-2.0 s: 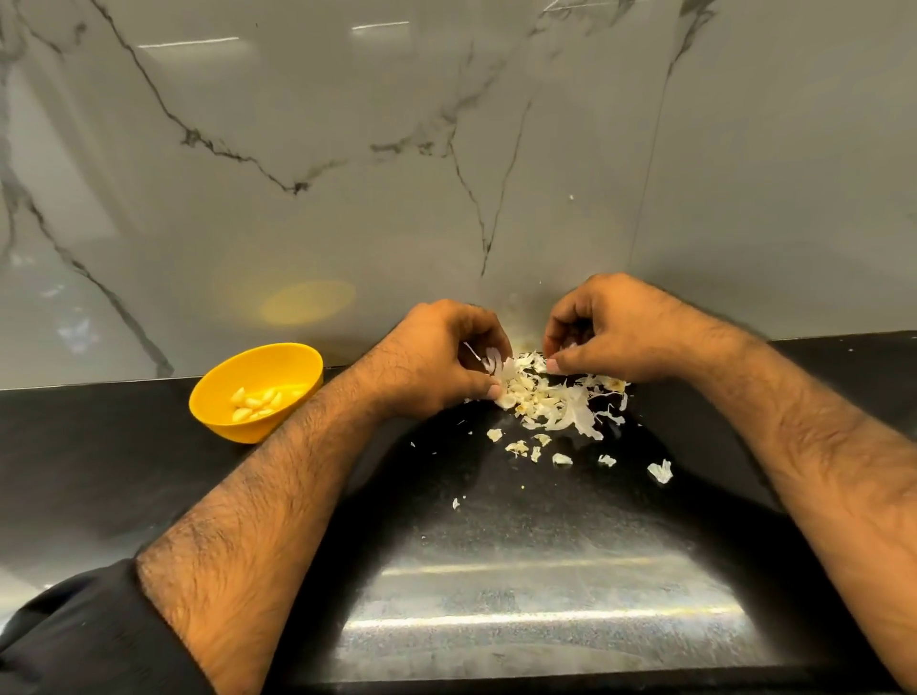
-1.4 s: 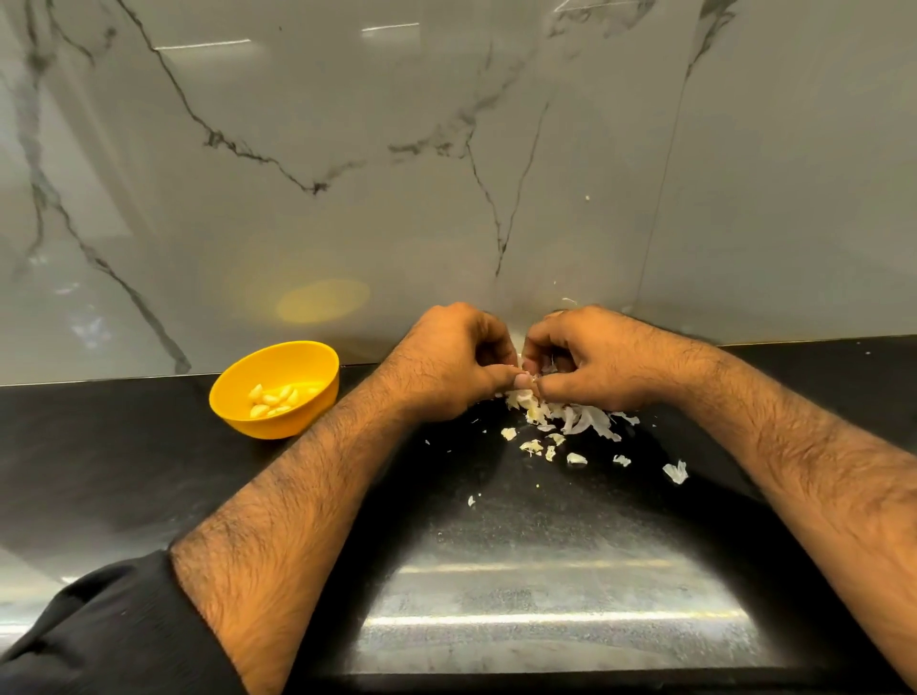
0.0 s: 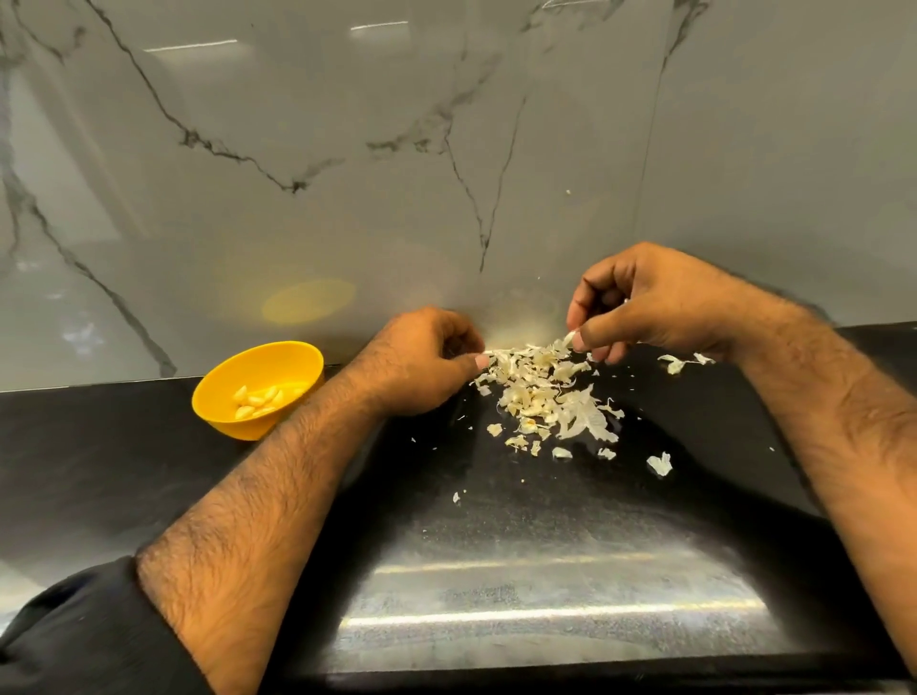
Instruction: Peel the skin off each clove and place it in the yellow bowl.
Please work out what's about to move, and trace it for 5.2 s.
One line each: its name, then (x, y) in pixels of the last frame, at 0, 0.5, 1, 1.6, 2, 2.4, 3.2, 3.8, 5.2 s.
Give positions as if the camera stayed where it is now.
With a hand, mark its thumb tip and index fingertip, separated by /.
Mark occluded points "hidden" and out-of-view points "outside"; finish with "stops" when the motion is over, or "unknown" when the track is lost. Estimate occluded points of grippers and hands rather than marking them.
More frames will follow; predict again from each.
garlic clove: (572, 340) (542, 323) (517, 325) (518, 330) (561, 325) (548, 317) (522, 299) stops
left hand: (486, 354)/(483, 351) (523, 343)/(509, 323) (501, 330)/(504, 334) (508, 330)/(506, 338) (511, 333)/(505, 334) (525, 299)/(514, 309) (507, 301)/(507, 302) (502, 300)/(505, 306) (507, 307)/(507, 297)
right hand: (579, 345)/(576, 332) (564, 331)/(551, 321) (554, 344)/(557, 341) (527, 331)/(519, 318) (560, 328)/(563, 321) (666, 328)/(666, 330) (536, 306)/(531, 292) (528, 309)/(525, 295) (521, 300)/(518, 299)

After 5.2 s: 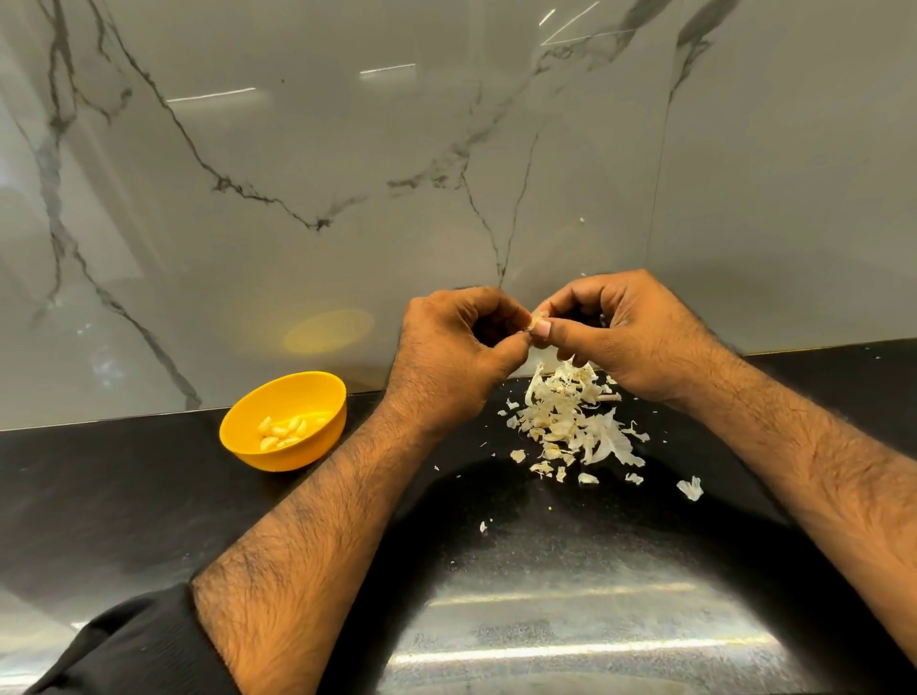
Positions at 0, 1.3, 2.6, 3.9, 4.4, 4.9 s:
left hand: (526, 332)/(525, 322) (531, 332)/(525, 338) (512, 330)/(517, 340) (513, 344)/(522, 356) (511, 329)/(512, 335) (522, 329)/(529, 334)

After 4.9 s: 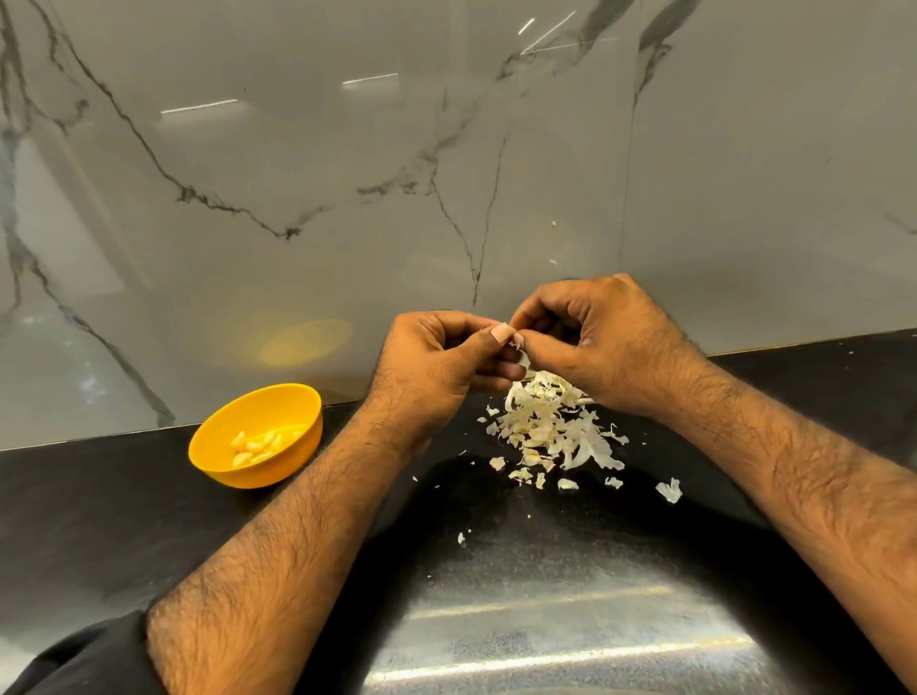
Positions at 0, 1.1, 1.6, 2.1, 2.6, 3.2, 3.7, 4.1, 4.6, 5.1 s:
garlic clove: (516, 340) (521, 314) (532, 326) (521, 335) (518, 337) (507, 334) (507, 339) (505, 330) (509, 326) (488, 313)
left hand: (498, 335)/(506, 339) (488, 338)/(493, 344) (464, 333)/(492, 339) (507, 337)/(505, 336) (505, 334)/(499, 321) (494, 329)/(499, 325) (496, 339)/(496, 335) (485, 337)/(499, 329) (501, 343)/(503, 327) (483, 325)/(480, 315)
right hand: (521, 332)/(514, 332) (533, 316)/(520, 332) (534, 337)/(527, 346) (525, 348)/(520, 344) (519, 346)/(517, 345) (516, 329)/(510, 338) (517, 331)/(514, 348) (523, 333)/(515, 351) (527, 326)/(515, 341) (533, 388)/(547, 381)

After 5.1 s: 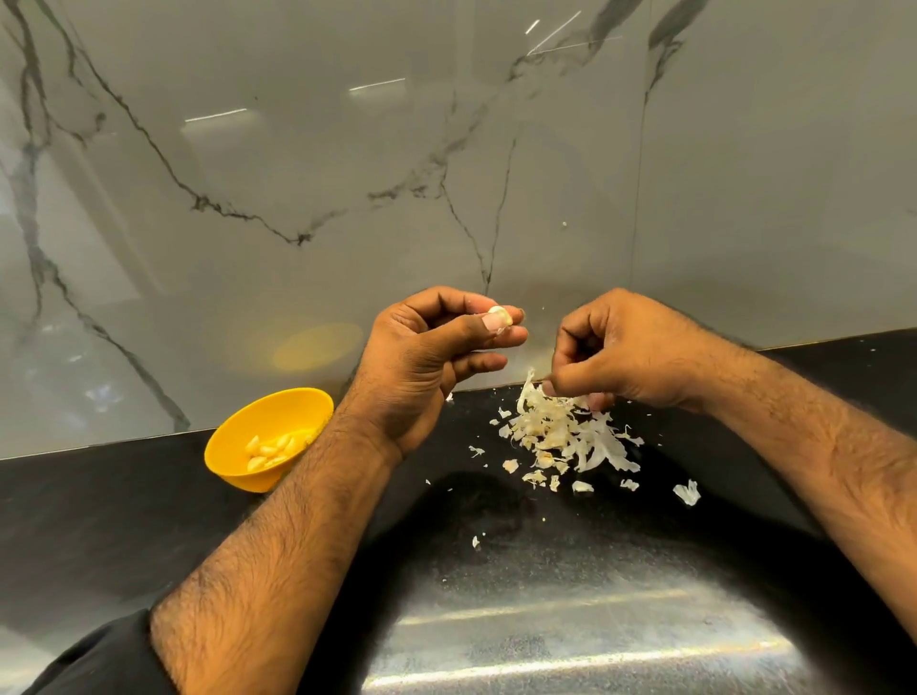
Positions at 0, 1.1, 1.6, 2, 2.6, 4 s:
garlic clove: (500, 315) (525, 336) (526, 333) (525, 334) (521, 335) (529, 349)
left hand: (495, 327)/(492, 317) (513, 348)/(510, 335) (507, 345)/(511, 330) (513, 348)/(510, 331) (515, 350)/(506, 328) (515, 354)/(517, 340)
right hand: (546, 390)/(560, 382) (535, 342)/(524, 327) (540, 338)/(528, 322) (535, 342)/(529, 325) (534, 329)/(529, 336) (532, 342)/(533, 354)

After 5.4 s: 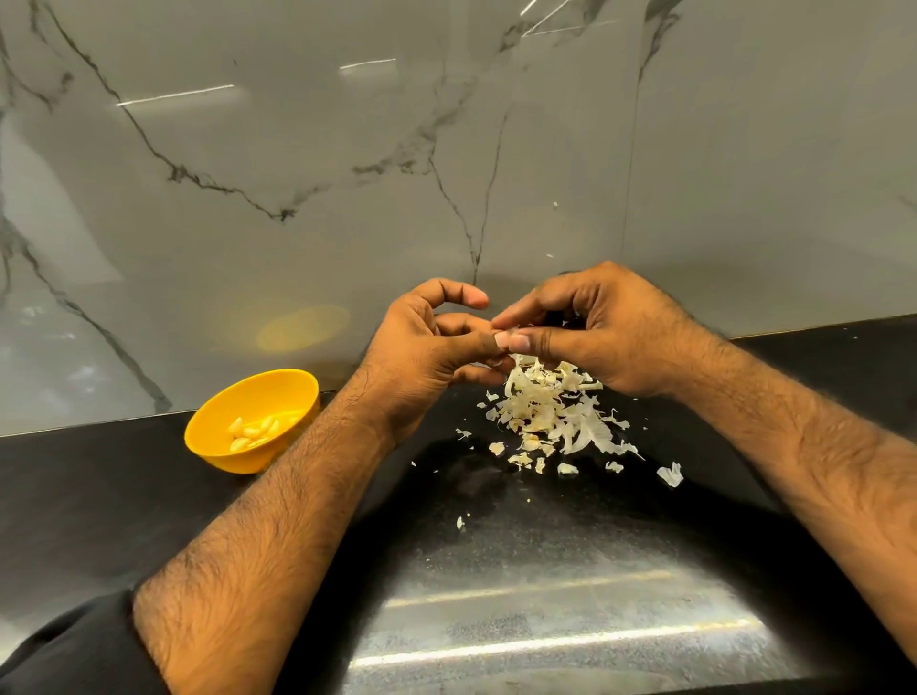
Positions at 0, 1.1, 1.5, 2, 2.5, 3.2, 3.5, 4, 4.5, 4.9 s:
garlic clove: (503, 338) (337, 371) hidden hidden hidden hidden hidden hidden hidden hidden
left hand: (511, 345)/(483, 303) (256, 340)/(249, 343) (148, 347)/(143, 358) (405, 302)/(372, 335) (495, 316)/(477, 296) (480, 384)/(477, 378) (477, 376)/(479, 372) (502, 349)/(512, 359) (442, 318)/(443, 362) (468, 337)/(473, 384)
right hand: (511, 338)/(496, 324) (342, 365)/(344, 367) (277, 383)/(237, 390) (473, 331)/(495, 336) (570, 342)/(570, 333) (527, 419)/(524, 416) (519, 387)/(505, 388) (602, 360)/(561, 367) (600, 370)/(583, 377) (570, 359)/(558, 354)

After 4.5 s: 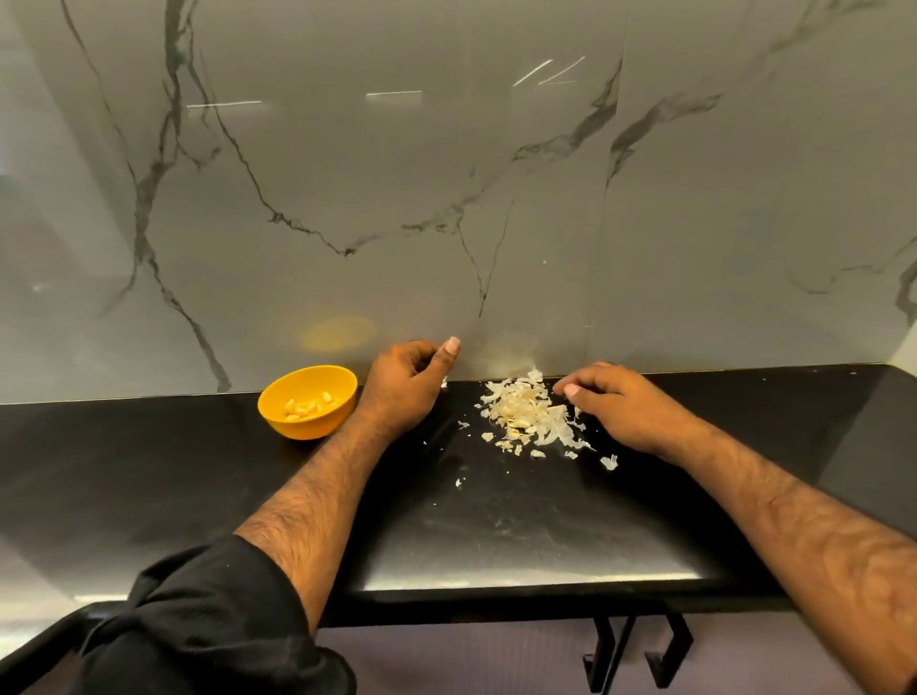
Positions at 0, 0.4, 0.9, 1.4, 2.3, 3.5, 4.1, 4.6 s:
pile of papery garlic skins: (529, 416) (529, 416) (529, 416) (529, 416) (526, 418) (515, 422) (480, 410) (500, 413)
left hand: (456, 337)/(452, 370) (474, 353)/(473, 389) (434, 326)/(455, 372) (485, 384)/(474, 363) (472, 357)/(462, 369) (431, 321)/(462, 352) (366, 330)/(410, 348) (369, 329)/(409, 342)
right hand: (568, 386)/(556, 390) (546, 375)/(539, 372) (518, 365)/(508, 373) (534, 385)/(533, 372) (529, 375)/(516, 379) (528, 399)/(556, 381) (470, 407)/(497, 345) (499, 392)/(544, 345)

